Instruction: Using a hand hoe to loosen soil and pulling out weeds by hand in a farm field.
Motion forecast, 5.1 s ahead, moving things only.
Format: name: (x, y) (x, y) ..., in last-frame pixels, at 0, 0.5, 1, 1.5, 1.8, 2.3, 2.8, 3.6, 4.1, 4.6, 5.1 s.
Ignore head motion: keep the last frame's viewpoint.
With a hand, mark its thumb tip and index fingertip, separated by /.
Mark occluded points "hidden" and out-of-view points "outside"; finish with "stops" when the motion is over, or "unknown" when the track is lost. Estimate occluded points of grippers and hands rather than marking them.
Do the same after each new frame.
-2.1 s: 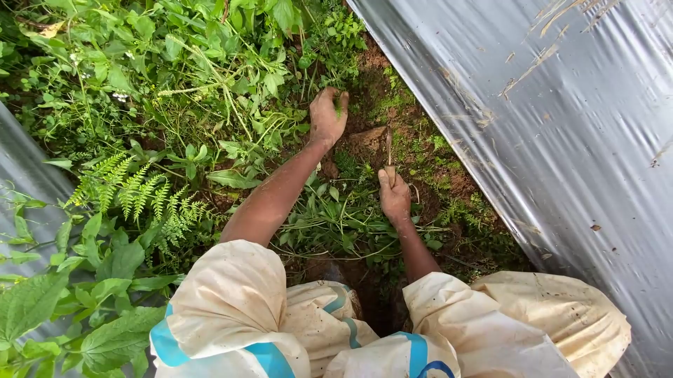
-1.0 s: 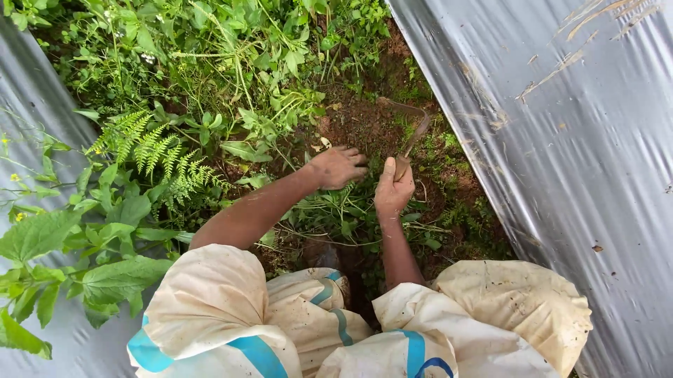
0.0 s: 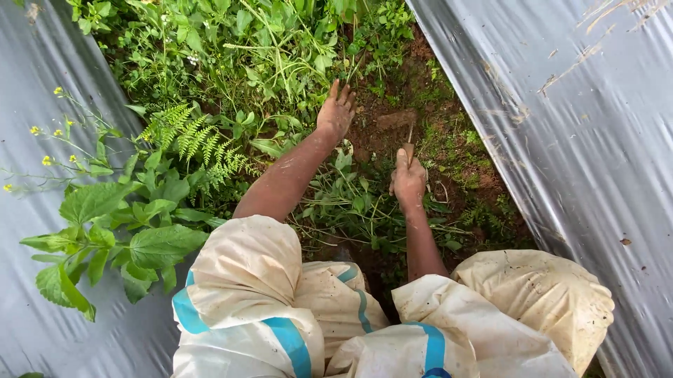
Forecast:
hand hoe with wooden handle: (409, 138) (385, 127) (351, 122) (373, 105) (369, 102) (376, 105) (346, 125) (328, 154) (364, 100) (346, 136) (342, 100)
left hand: (335, 123)/(353, 105) (311, 116)/(322, 111) (307, 126)/(309, 131) (298, 142)/(299, 148) (297, 158)/(298, 161) (304, 175)/(303, 179) (309, 177)/(309, 177) (317, 191)/(317, 178) (337, 196)/(328, 189) (337, 191)/(325, 184) (290, 164)/(275, 136)
right hand: (401, 151)/(396, 167) (378, 140)/(368, 154) (346, 132)/(341, 146) (355, 116)/(345, 127) (353, 115)/(344, 128) (354, 119)/(344, 130) (342, 136)/(339, 149) (334, 164)/(346, 176) (360, 113)/(352, 132) (357, 143)/(365, 161) (346, 117)/(342, 136)

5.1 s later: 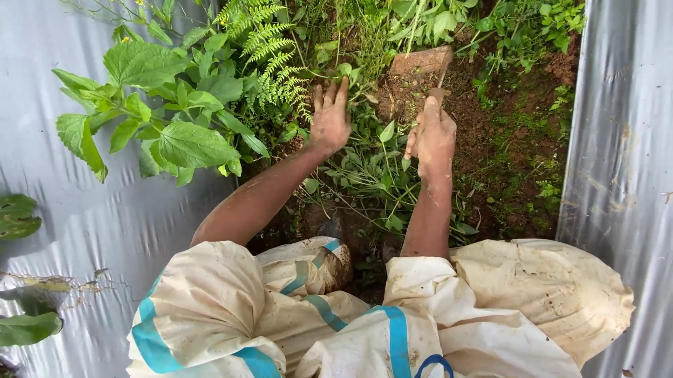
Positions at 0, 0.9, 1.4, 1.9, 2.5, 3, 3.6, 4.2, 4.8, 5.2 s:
hand hoe with wooden handle: (440, 81) (395, 97) (408, 86) (390, 82) (322, 116) (346, 94) (369, 77) (407, 68) (409, 73) (405, 75)
bunch of loose leafy weeds: (373, 173) (374, 182) (351, 176) (351, 176) (351, 176) (351, 176) (337, 176) (364, 187) (338, 187) (338, 187)
left hand: (345, 115)/(346, 78) (358, 175)/(351, 173) (323, 113)/(319, 106) (309, 123)/(304, 125) (321, 122)/(327, 131) (324, 130)/(332, 141) (391, 179)/(390, 187) (366, 191)/(375, 177) (339, 123)/(338, 107) (308, 117)/(310, 108)
right hand: (433, 101)/(415, 119) (391, 114)/(383, 136) (403, 103)/(390, 122) (371, 110)/(373, 125) (316, 118)/(342, 132) (342, 112)/(355, 135) (366, 106)/(368, 123) (392, 102)/(395, 116) (391, 107)/(394, 119) (391, 109)/(394, 122)

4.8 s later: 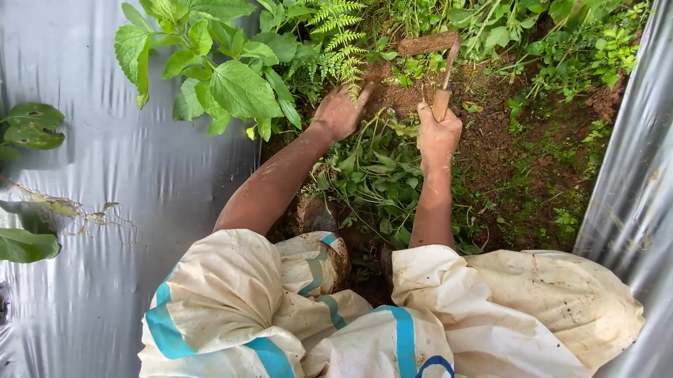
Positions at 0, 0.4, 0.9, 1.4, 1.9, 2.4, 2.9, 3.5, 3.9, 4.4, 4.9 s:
hand hoe with wooden handle: (447, 78) (442, 79) (409, 98) (403, 90) (348, 109) (484, 103) (527, 80) (492, 81) (465, 88) (451, 89) (450, 93)
thin stringy weed stems: hidden hidden hidden hidden hidden (411, 84) (413, 186) hidden hidden hidden hidden
left hand: (365, 114)/(367, 99) (332, 106)/(335, 97) (346, 84)/(351, 75) (355, 77)/(361, 68) (357, 57)/(363, 48) (404, 22)/(418, 37) (429, 198)/(432, 209) (363, 141)/(383, 136) (373, 148)/(362, 148) (304, 104)/(329, 88) (324, 74)/(322, 73)
right hand: (422, 108)/(421, 120) (421, 110)/(421, 123) (399, 108)/(395, 124) (398, 106)/(379, 121) (364, 111)/(353, 131) (468, 114)/(440, 123) (514, 101)/(480, 112) (483, 100)/(455, 116) (459, 101)/(437, 119) (445, 103)/(426, 123) (444, 105)/(426, 125)

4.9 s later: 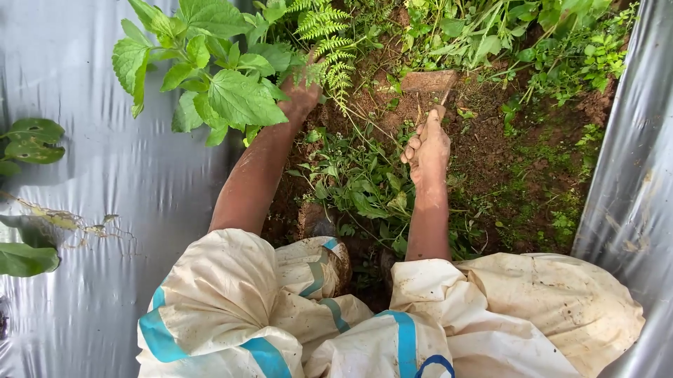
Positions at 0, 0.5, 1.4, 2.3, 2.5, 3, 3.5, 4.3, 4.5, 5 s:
hand hoe with wooden handle: (443, 100) (405, 102) (361, 79) (532, 82) (567, 88) (505, 87) (484, 89) (482, 94) (478, 93) (460, 96)
large broad-leaved weed: (203, 60) (203, 60) (203, 60) (203, 60) (203, 60) (203, 60) (203, 60) (203, 60) (203, 60) (228, 115)
long-stemmed leafy weeds: hidden hidden (309, 72) (384, 123) (402, 164) (403, 162) hidden hidden hidden hidden
left hand: (320, 83)/(318, 82) (307, 39)/(304, 45) (285, 51)/(289, 62) (405, 179)/(408, 178) (406, 207)/(417, 210) (393, 118)/(388, 112) (315, 71)/(309, 68) (372, 163)/(383, 143) (325, 127)/(327, 91) (304, 132)/(298, 120)
right hand: (436, 111)/(420, 130) (408, 113)/(391, 132) (361, 78)/(351, 96) (520, 101)/(485, 111) (546, 111)/(511, 114) (493, 106)/(468, 123) (473, 110)/(451, 127) (473, 110)/(453, 128) (467, 110)/(448, 128) (453, 110)/(435, 131)

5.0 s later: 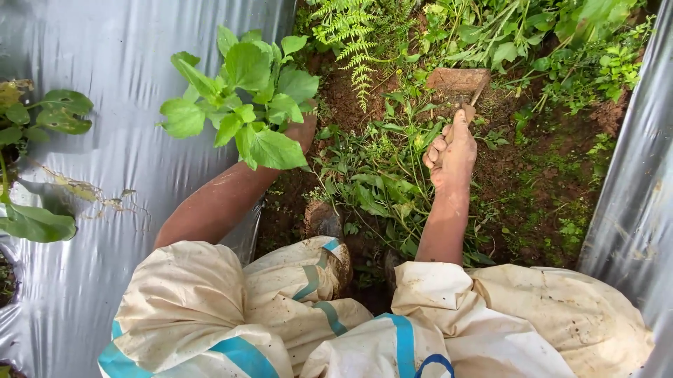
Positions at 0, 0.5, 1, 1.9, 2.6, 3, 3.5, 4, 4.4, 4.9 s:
hand hoe with wooden handle: (472, 99) (383, 97) (392, 85) (346, 96) (361, 92) (368, 85) (339, 111) (374, 82) (390, 90) (547, 62)
large broad-leaved weed: (244, 103) (224, 169) (346, 171) stops
small feathery weed: (328, 78) (328, 78) (304, 95) (311, 99) (313, 106) (313, 105) (307, 118) (314, 115) (402, 123) (416, 141)
bunch of loose leafy weeds: (381, 181) (381, 181) (381, 181) (381, 181) (381, 181) (381, 181) (381, 181) (381, 181) (381, 181) (399, 164)
left hand: (315, 129)/(309, 117) (303, 140)/(297, 134) (310, 124)/(320, 130) (315, 127)/(326, 137) (322, 135)/(333, 143) (323, 138)/(334, 148) (323, 139)/(335, 148) (327, 140)/(340, 150) (403, 156)/(405, 171) (401, 205)/(402, 199)
right hand: (465, 112)/(446, 132) (387, 113)/(372, 136) (355, 107)/(354, 129) (341, 130)/(353, 137) (349, 125)/(361, 132) (348, 121)/(360, 129) (353, 132)/(357, 135) (359, 119)/(368, 128) (405, 139)/(400, 143) (482, 92)/(482, 114)

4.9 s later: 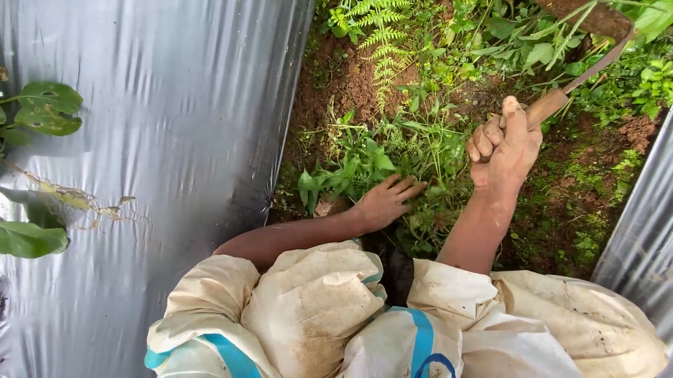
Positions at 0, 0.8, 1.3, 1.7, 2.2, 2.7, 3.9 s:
hand hoe with wooden handle: (584, 77) (504, 82) (516, 90) (440, 130) (557, 104) (569, 101) (555, 104)
bunch of loose leafy weeds: (410, 168) (400, 173) (402, 174) (405, 188) (411, 165) (406, 154) (392, 145)
left hand: (406, 206)/(406, 199) (345, 133)/(348, 137) (404, 220)/(405, 193) (415, 217)/(424, 176) (408, 201)/(461, 202) (424, 173)/(459, 177) (434, 200)/(430, 200)
right hand: (507, 102)/(506, 125) (460, 116)/(458, 128) (481, 124)/(477, 134) (451, 148)/(445, 163) (539, 129)/(515, 148) (540, 131)/(522, 145) (530, 131)/(512, 145)

